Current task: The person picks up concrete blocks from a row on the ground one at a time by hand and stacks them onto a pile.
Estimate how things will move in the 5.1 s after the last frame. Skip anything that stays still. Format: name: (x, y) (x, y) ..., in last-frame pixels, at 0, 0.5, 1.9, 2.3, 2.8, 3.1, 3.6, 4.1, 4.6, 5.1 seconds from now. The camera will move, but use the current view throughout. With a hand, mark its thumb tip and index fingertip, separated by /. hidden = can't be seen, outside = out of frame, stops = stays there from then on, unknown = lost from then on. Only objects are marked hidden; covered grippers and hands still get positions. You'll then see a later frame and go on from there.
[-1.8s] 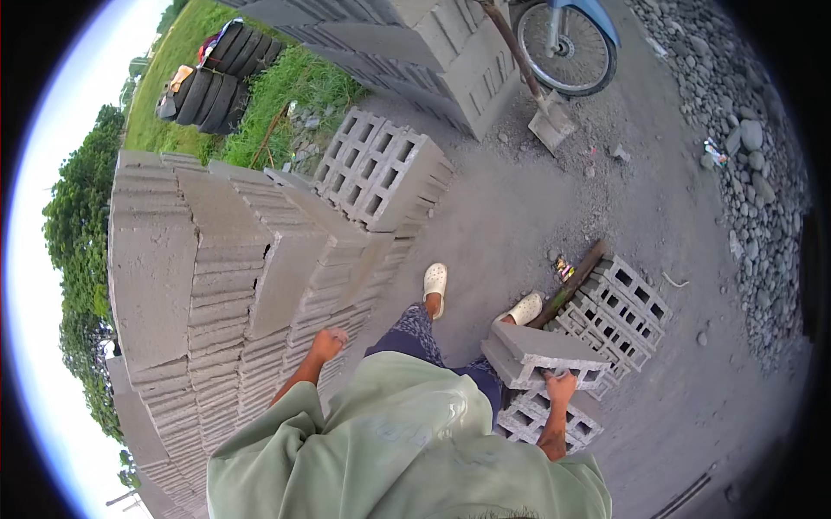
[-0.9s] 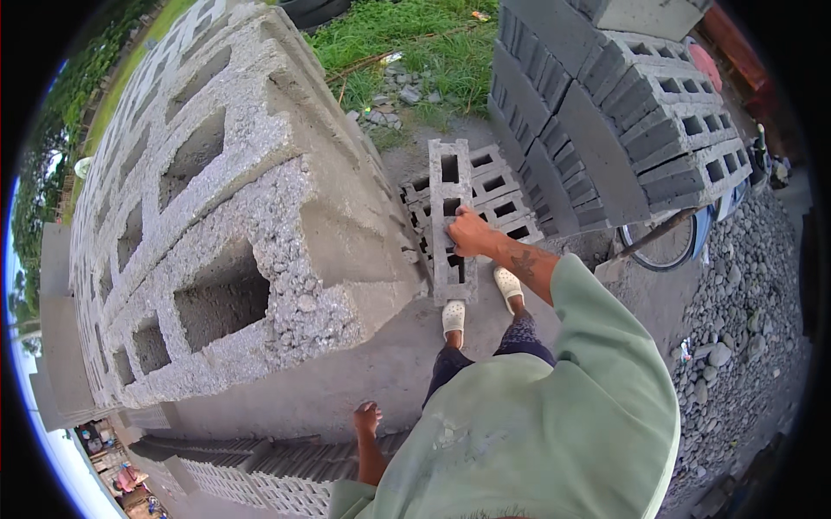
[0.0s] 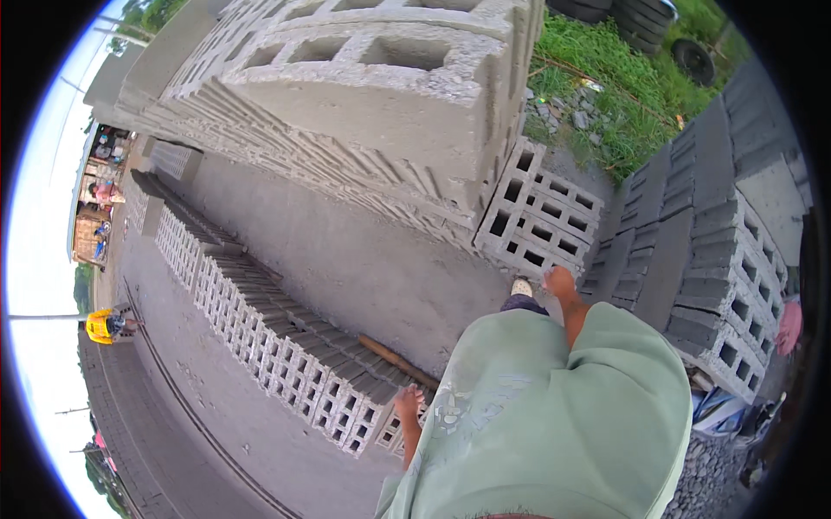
gray hollow concrete block: hidden (368, 423) (368, 423) (368, 423) (384, 420) (428, 407) (548, 261) (542, 204) stops
left hand: (413, 384)/(418, 386) (439, 421)/(443, 420) (453, 456)/(455, 456) (365, 442)/(360, 448) (380, 455)/(376, 463) (418, 445)/(412, 453) (519, 312)/(508, 322) (472, 369)/(462, 372) (451, 434)/(454, 439) (364, 413)/(360, 418)
right hand: (544, 273)/(551, 277) (456, 273)/(472, 277) (470, 328)/(475, 323) (387, 397)/(399, 377) (393, 392)/(397, 387) (448, 377)/(455, 367) (580, 217)/(588, 208) (552, 221)/(555, 235) (562, 214)/(560, 228) (613, 298)/(619, 284)

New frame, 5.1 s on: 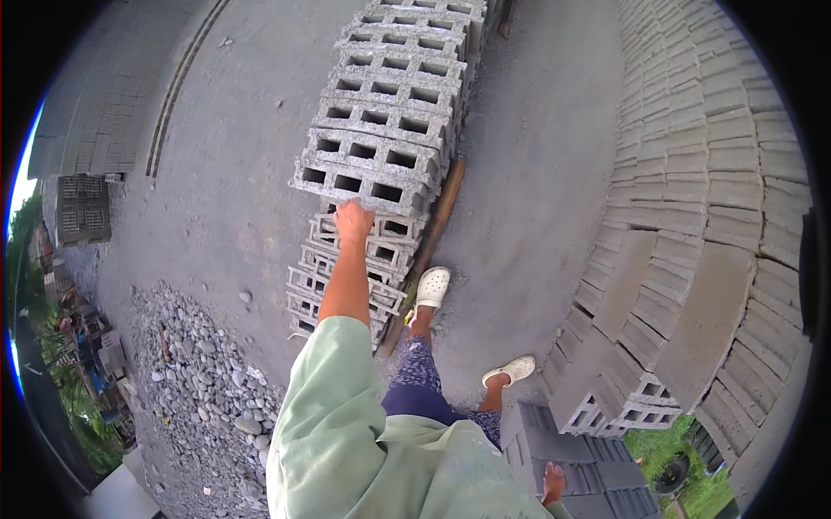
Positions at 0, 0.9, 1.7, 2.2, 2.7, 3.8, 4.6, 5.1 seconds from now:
gray hollow concrete block: (348, 184) (488, 374) (627, 410) (622, 412) (619, 405) (635, 434) stops
gray hollow concrete block: (362, 152) (362, 152) (362, 152) (362, 152) (362, 152) (362, 152) (358, 158) (472, 346)
left hand: (370, 210)/(359, 203) (484, 389)/(476, 370) (615, 423)/(620, 421) (646, 426)/(652, 432) (648, 412)/(650, 411) (528, 336)/(533, 335) (380, 167)/(367, 166) (455, 342)/(443, 325)
right hand: (549, 464)/(556, 464) (509, 443)/(507, 444) (573, 428)/(566, 407) (591, 417)/(589, 422) (590, 413)/(588, 420) (618, 404)/(616, 397) (540, 444)/(539, 445) (503, 444)/(536, 430)

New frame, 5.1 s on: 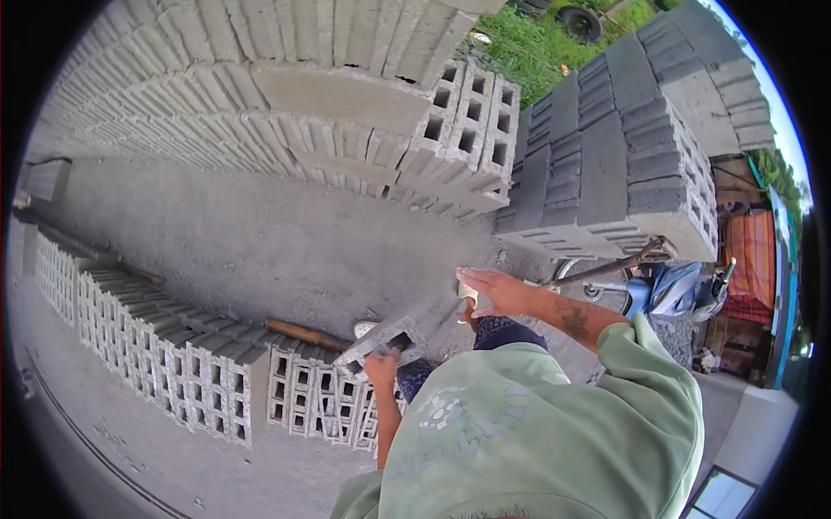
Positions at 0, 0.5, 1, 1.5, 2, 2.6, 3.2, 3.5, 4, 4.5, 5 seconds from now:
gray hollow concrete block: (400, 335) (622, 236) (535, 132) (516, 139) (514, 143) (534, 135) stops
left hand: (397, 350)/(385, 358) (581, 254)/(569, 237) (512, 156)/(513, 146) (509, 107)/(508, 100) (512, 110)/(512, 101) (611, 117)/(605, 105) (393, 363)/(391, 367) (431, 434)/(431, 434) (409, 417)/(410, 417) (349, 434)/(350, 435) (256, 437)/(256, 444)
right hand: (485, 311)/(471, 277) (606, 314)/(615, 295) (531, 207)/(548, 207) (504, 189)/(513, 184) (504, 191)/(513, 186) (576, 170)/(553, 169) (581, 123)/(559, 119) (478, 200)/(468, 198) (356, 227)/(356, 224) (318, 263)/(328, 260) (250, 373)/(258, 358)

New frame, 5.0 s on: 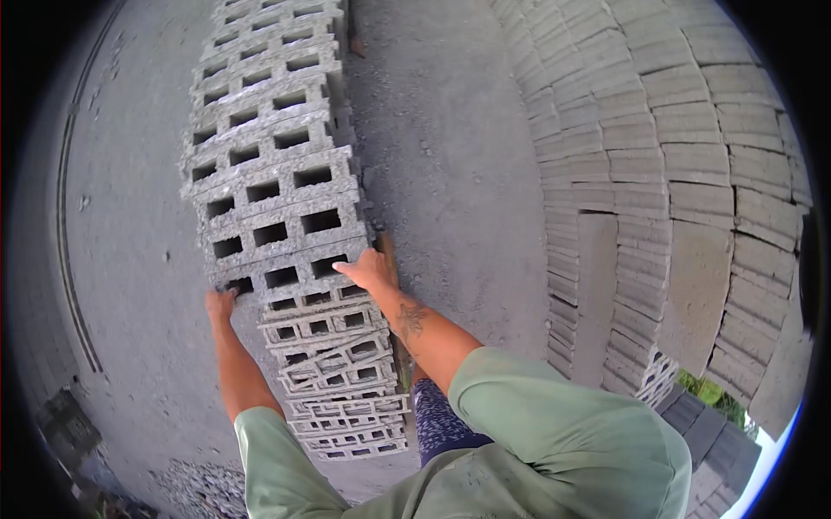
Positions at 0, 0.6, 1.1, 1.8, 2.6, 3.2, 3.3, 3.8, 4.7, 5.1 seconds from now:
gray hollow concrete block: (282, 276) (455, 373) (649, 455) (678, 432) (688, 413) (696, 381) stops
left hand: (230, 289)/(217, 290) (367, 378)/(341, 371) (604, 428)/(593, 421) (685, 401)/(687, 388) (685, 400)/(686, 389) (695, 368)/(696, 354) (695, 367)/(696, 352) (710, 373)/(711, 359) (643, 384)/(626, 373) (615, 432)/(606, 408)
right hand: (342, 264)/(363, 260) (506, 366)/(516, 365) (640, 464)/(637, 467) (642, 449)/(633, 453) (661, 436)/(650, 437) (676, 405)/(666, 406) (677, 403)/(666, 405) (681, 400)/(671, 400) (669, 414)/(668, 399) (627, 406)/(634, 377)

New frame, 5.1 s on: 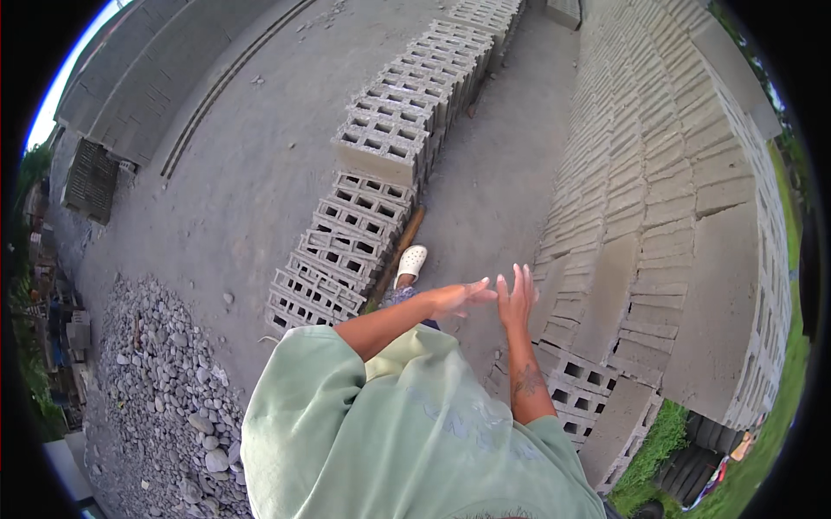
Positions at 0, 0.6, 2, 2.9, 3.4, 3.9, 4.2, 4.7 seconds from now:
gray hollow concrete block: (374, 145) (374, 145) (525, 444) (560, 445) (593, 444) (601, 429) (600, 431) (608, 432)
left hand: (480, 279)/(487, 292) (338, 148)/(327, 145) (531, 375)/(533, 356) (560, 436)/(562, 416) (597, 432)/(599, 417) (605, 418)/(607, 403) (605, 421)/(607, 406) (583, 420)/(590, 407)
right hand: (499, 279)/(512, 265) (410, 173)/(426, 186) (490, 488)/(480, 496) (518, 478)/(506, 481) (552, 477)/(543, 479) (565, 465)/(556, 469) (569, 468)/(561, 469) (577, 476)/(570, 480)

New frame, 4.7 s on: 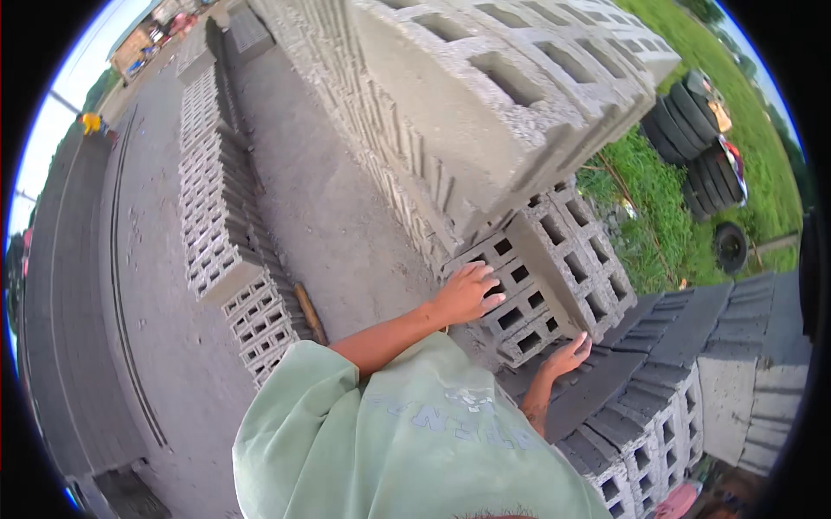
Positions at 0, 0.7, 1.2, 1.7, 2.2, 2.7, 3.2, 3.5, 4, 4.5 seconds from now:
gray hollow concrete block: (216, 271) (216, 271) (217, 268) (222, 274) (277, 279) (382, 340) (527, 344) (542, 319) (535, 312) (542, 285)
left hand: (503, 296)/(500, 278) (301, 279)/(287, 262) (213, 291)/(208, 294) (209, 298)/(207, 301) (257, 303)/(253, 308) (334, 305)/(322, 292) (495, 282)/(485, 266) (521, 265)/(517, 249) (527, 301)/(514, 288) (531, 274)/(518, 260)
right hand: (582, 330)/(588, 335) (310, 218)/(282, 241) (248, 248)/(266, 246) (252, 259)/(263, 255) (331, 271)/(347, 267) (439, 389)/(450, 401) (545, 398)/(546, 409) (554, 371)/(555, 385) (551, 366)/(550, 375) (562, 337)/(563, 349)

